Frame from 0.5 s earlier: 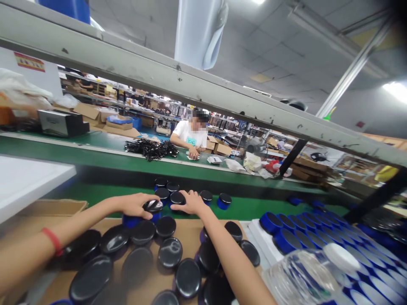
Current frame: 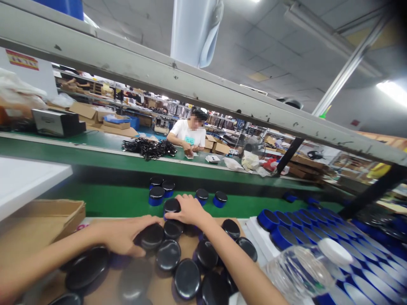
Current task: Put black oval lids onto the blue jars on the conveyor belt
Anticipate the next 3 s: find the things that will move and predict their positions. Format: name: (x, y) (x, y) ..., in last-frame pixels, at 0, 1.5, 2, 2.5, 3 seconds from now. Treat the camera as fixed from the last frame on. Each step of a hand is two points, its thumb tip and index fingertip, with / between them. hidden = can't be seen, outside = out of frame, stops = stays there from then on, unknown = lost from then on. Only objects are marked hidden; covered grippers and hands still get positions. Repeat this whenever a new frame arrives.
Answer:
blue jar with black lid: (172, 208) (158, 226) stops
blue jar with black lid: (156, 196) (150, 194) (124, 237) stops
blue jar with black lid: (201, 197) (185, 201) (177, 227) stops
blue jar with black lid: (220, 199) (220, 199) (220, 199) (206, 198) (177, 201)
blue jar with black lid: (169, 188) (169, 188) (169, 188) (153, 188) (132, 213)
blue jar with black lid: (156, 183) (156, 183) (156, 183) (139, 190) (108, 223)
left hand: (142, 257)/(164, 225) (153, 200)/(156, 190) (152, 196)/(142, 203) (154, 195)/(155, 180) (133, 222)/(138, 202)
right hand: (168, 211)/(175, 203) (181, 201)/(184, 193) (173, 205)/(180, 212) (201, 199)/(204, 193) (166, 207)/(171, 192)

